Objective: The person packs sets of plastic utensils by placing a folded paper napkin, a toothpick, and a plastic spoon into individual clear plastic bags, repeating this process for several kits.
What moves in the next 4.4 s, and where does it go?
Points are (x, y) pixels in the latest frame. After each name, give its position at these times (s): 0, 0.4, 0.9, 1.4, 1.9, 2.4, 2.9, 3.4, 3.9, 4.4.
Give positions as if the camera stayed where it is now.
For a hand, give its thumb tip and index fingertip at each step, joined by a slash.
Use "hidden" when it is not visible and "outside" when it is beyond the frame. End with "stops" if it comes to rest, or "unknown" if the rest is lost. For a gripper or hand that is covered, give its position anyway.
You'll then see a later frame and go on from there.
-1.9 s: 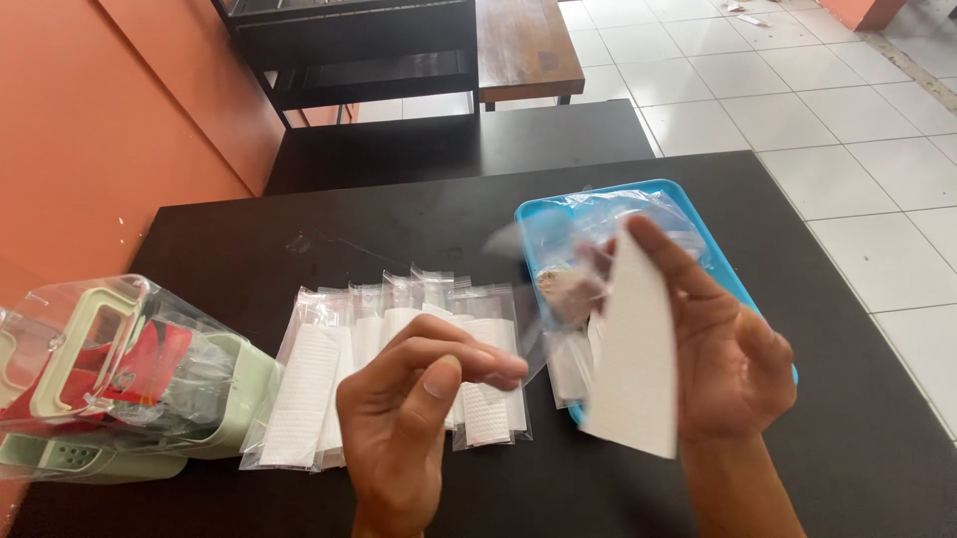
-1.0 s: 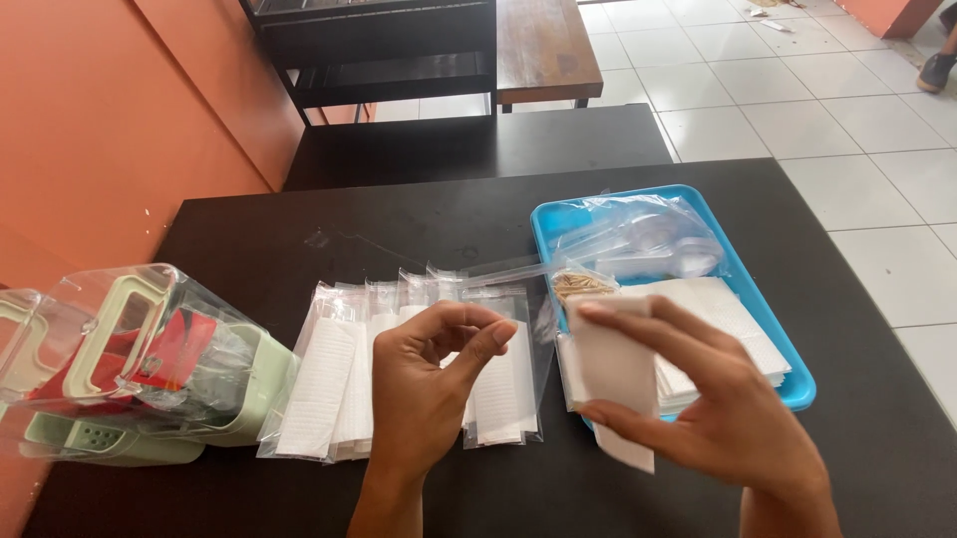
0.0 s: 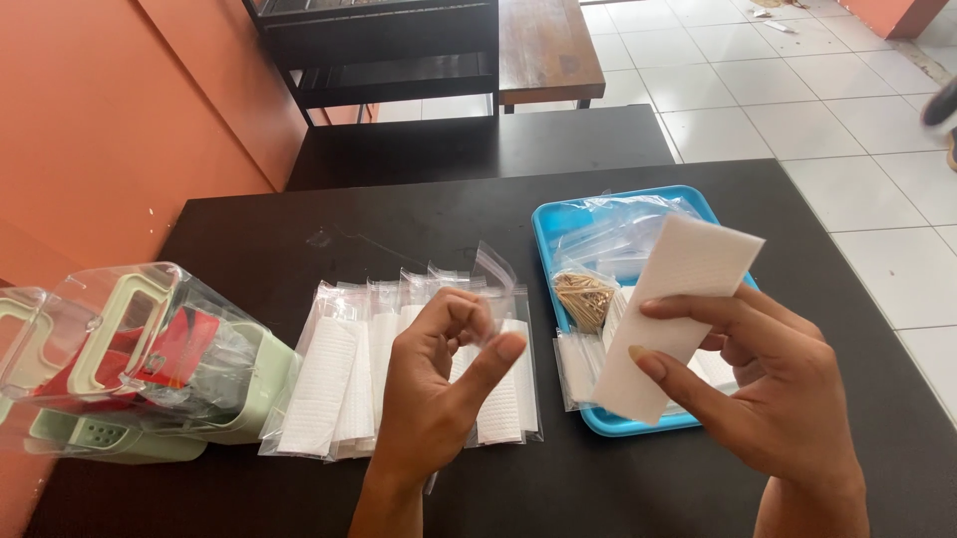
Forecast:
folded white paper napkin: (677, 317) (708, 278) (680, 286) (702, 275) (642, 295) (626, 338) (539, 373) (540, 372) (512, 387) (447, 404)
clear plastic bag: (481, 329) (514, 345) (542, 384) (545, 387) (543, 392) (540, 387) (536, 376) (537, 374) (517, 380) (454, 392)
left hand: (517, 335)/(487, 350) (529, 335)/(493, 329) (568, 358)/(571, 348) (577, 374)/(564, 348) (573, 365)/(566, 335) (570, 377)/(558, 355) (559, 364)/(550, 346) (554, 361)/(544, 344) (547, 362)/(542, 345) (480, 329)/(429, 320)
right hand: (643, 362)/(653, 310) (658, 352)/(702, 297) (624, 355)/(658, 319) (631, 337)/(666, 305) (602, 404)/(620, 319) (668, 330)/(717, 288) (554, 429)/(577, 343) (558, 435)/(576, 320) (607, 434)/(548, 354) (579, 265)/(578, 272)

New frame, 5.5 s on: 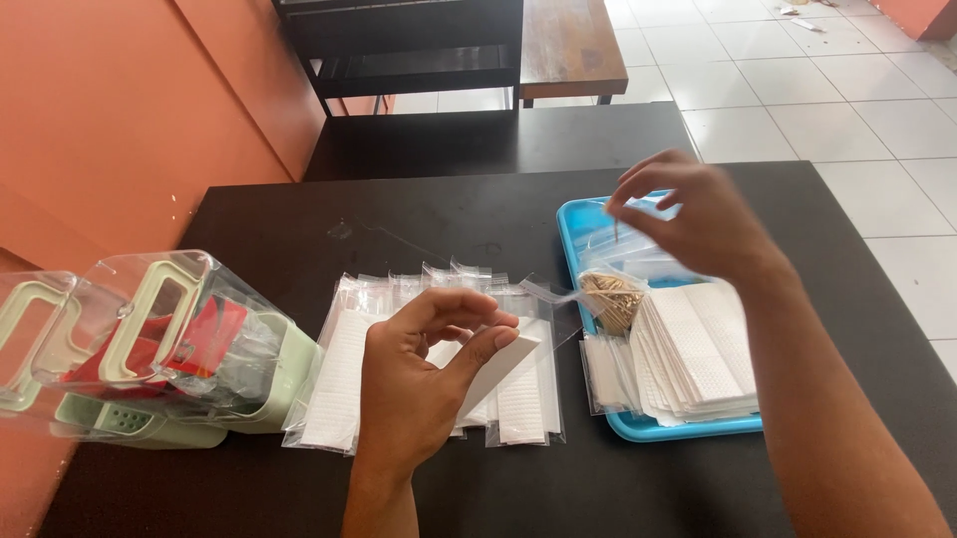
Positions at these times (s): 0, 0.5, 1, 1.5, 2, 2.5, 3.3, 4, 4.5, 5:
folded white paper napkin: (490, 371) (507, 377) (501, 385) (475, 368) (459, 345) (468, 342) (474, 349) (489, 367) (489, 363) (479, 368)
clear plastic bag: (498, 363) (513, 366) (507, 374) (482, 358) (467, 333) (476, 330) (483, 337) (496, 355) (494, 350) (486, 354)
wooden toothpick: (616, 227) (619, 294) (566, 308) hidden hidden hidden hidden hidden hidden hidden
clear plastic spoon: hidden hidden hidden hidden hidden hidden (610, 181) (682, 207) (595, 261) (521, 293)
left hand: (513, 327)/(497, 312) (526, 331)/(516, 318) (518, 331)/(514, 318) (486, 317)/(471, 301) (465, 304)/(446, 300) (476, 304)/(452, 304) (480, 309)/(459, 310) (499, 317)/(485, 317) (494, 315)/(483, 309) (483, 312)/(466, 305)
right hand: (611, 213)/(609, 206) (626, 295)/(674, 254) (569, 309)/(597, 277) (672, 309)/(590, 260) (603, 221)/(591, 222) (608, 258)/(592, 243) (610, 153)/(600, 158) (724, 182)/(776, 133) (606, 261)/(666, 203) (537, 326)/(564, 250)

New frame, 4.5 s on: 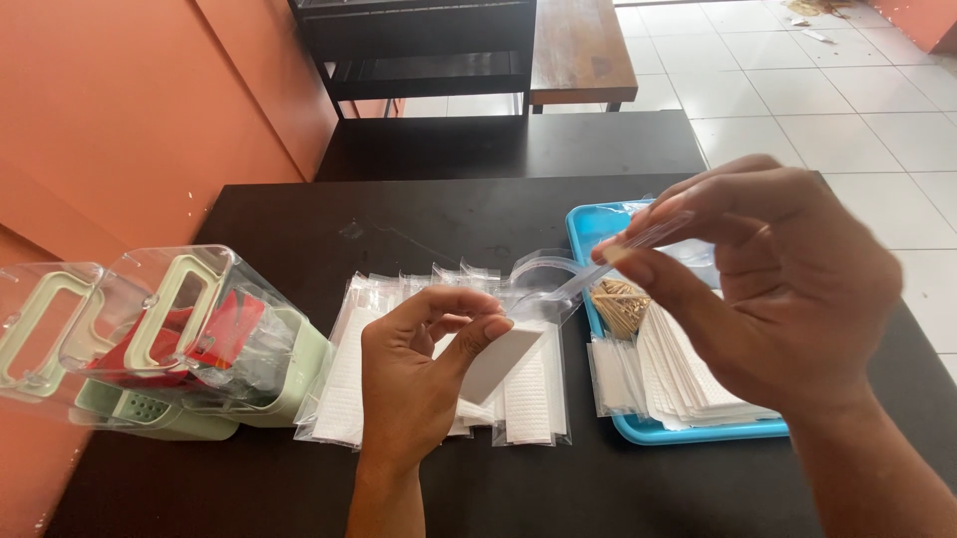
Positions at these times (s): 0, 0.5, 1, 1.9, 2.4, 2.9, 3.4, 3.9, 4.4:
folded white paper napkin: (498, 363) (488, 368) (470, 362) (388, 371) (433, 388) stops
clear plastic bag: (504, 351) (496, 355) (479, 344) (386, 352) (432, 379) stops
clear plastic spoon: (606, 266) (533, 295) (488, 313) hidden hidden hidden hidden hidden hidden
folded white paper napkin: hidden hidden hidden hidden (732, 338) (717, 324) (710, 302) (590, 305) (554, 283)
left hand: (505, 317)/(493, 311) (494, 313)/(477, 307) (482, 315)/(456, 306) (369, 303)/(357, 291) (407, 289)/(396, 278) (444, 297)/(433, 288) (524, 321)/(518, 318) (581, 337)/(574, 294) (515, 292)/(510, 260)
right hand: (616, 266)/(675, 211) (548, 327)/(575, 254) (568, 379)/(498, 300) (707, 363)/(722, 341) (676, 364)/(695, 336) (709, 342)/(709, 320) (724, 319)/(742, 250) (590, 390)/(605, 340) (593, 373)/(606, 303)

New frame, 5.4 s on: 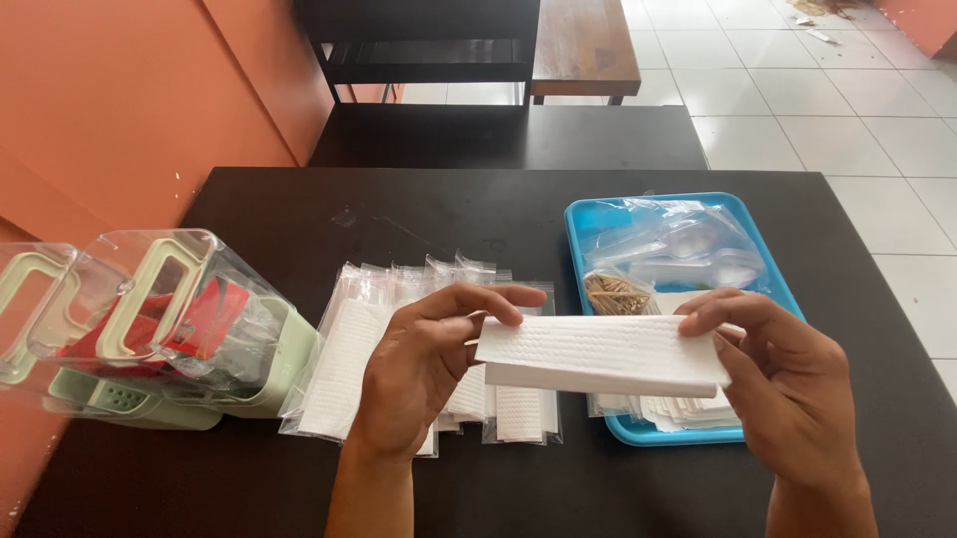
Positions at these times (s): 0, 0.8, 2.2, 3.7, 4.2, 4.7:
folded white paper napkin: (601, 353) (648, 348) (768, 358) (724, 420) (662, 415) (613, 487)
clear plastic bag: hidden hidden (618, 376) (487, 270) (589, 260) (589, 347)
left hand: (461, 323)/(514, 326) (613, 381)/(604, 343) (609, 368)/(583, 362) (455, 313)/(472, 287) (443, 319)/(478, 291) (577, 363)/(570, 341)
right hand: (724, 333)/(688, 331) (631, 366)/(620, 325) (779, 293)/(775, 296) (685, 367)/(663, 269) (641, 356)/(636, 275) (590, 471)/(540, 414)

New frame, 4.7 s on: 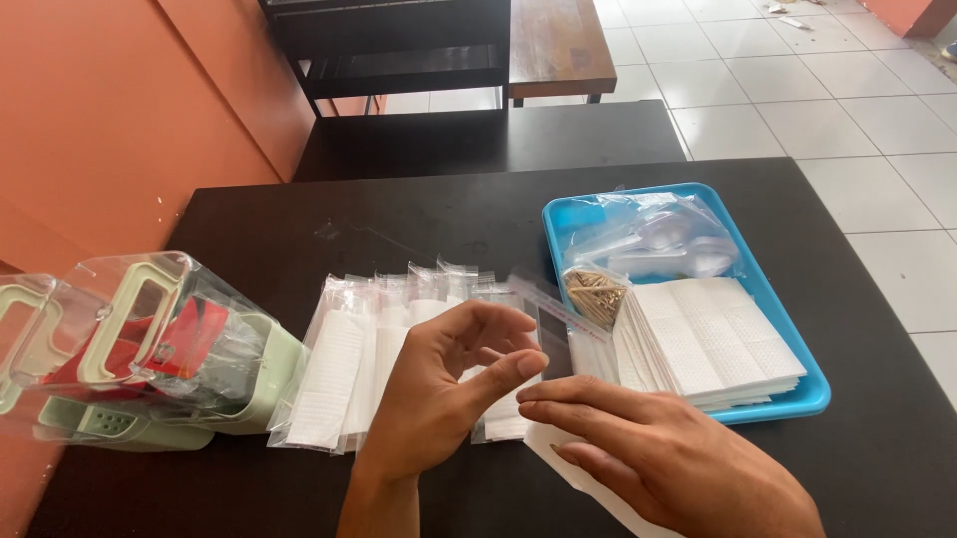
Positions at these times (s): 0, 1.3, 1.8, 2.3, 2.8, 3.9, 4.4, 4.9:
folded white paper napkin: (586, 475) (737, 335) (718, 290) (683, 310) (668, 313) (555, 389) (538, 422) (487, 382)
clear plastic bag: (550, 341) (551, 390) (556, 408) (556, 421) (541, 406) (555, 386) (550, 395) (499, 369)
left hand: (540, 357)/(534, 336) (577, 377)/(573, 369) (585, 398)/(584, 377) (591, 401)/(587, 379) (579, 385)/(576, 357) (579, 386)/(577, 361) (589, 408)/(575, 348) (507, 341)/(504, 339)
right hand: (563, 461)/(513, 409) (687, 380)/(786, 329) (631, 382)/(694, 314) (614, 373)/(660, 339) (659, 372)/(666, 343) (566, 471)/(571, 368) (568, 414)/(562, 404) (638, 311)/(647, 291)

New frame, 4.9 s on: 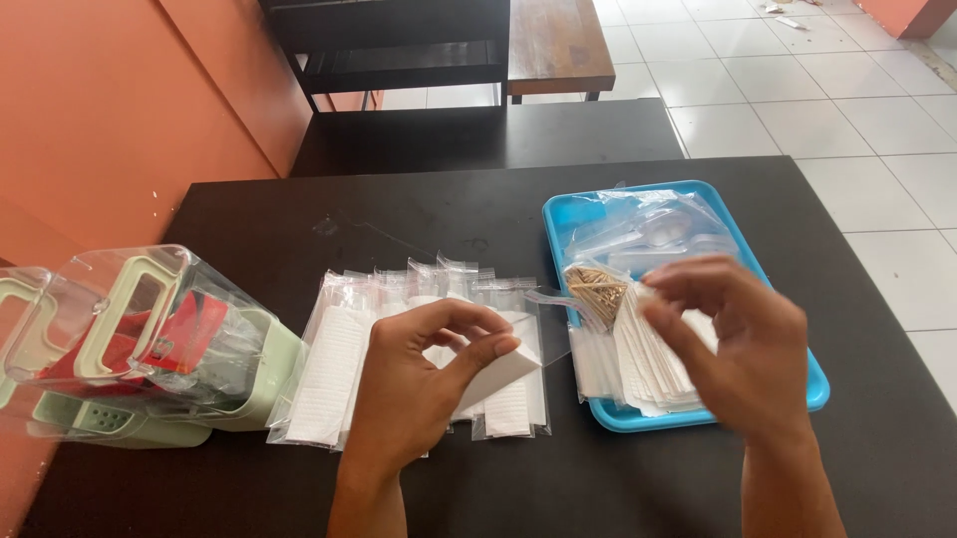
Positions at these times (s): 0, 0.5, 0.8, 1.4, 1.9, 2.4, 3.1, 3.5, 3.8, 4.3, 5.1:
folded white paper napkin: (490, 377) (483, 368) (485, 368) (481, 391) (484, 389) (488, 385) (478, 378) (457, 355) stops
clear plastic bag: (502, 363) (498, 354) (500, 354) (492, 373) (494, 372) (497, 370) (487, 362) (468, 341) stops
wooden toothpick: hidden hidden hidden (587, 271) (656, 249) (560, 294) (508, 315) hidden hidden hidden hidden
left hand: (511, 336)/(507, 333) (505, 333)/(504, 327) (505, 333)/(504, 328) (504, 336)/(500, 327) (510, 331)/(506, 331) (515, 337)/(512, 333) (506, 326)/(506, 324) (468, 308)/(473, 317) (467, 307)/(469, 317) (469, 310)/(471, 322) (474, 308)/(478, 318)
right hand: (643, 306)/(651, 285) (598, 247)/(592, 267) (597, 283)/(586, 272) (588, 268)/(593, 264) (690, 219)/(701, 216) (598, 273)/(611, 255) (571, 328)/(517, 319) (588, 194)/(596, 180) (612, 219)/(600, 223) (614, 239)/(612, 237) (673, 154)/(753, 92)

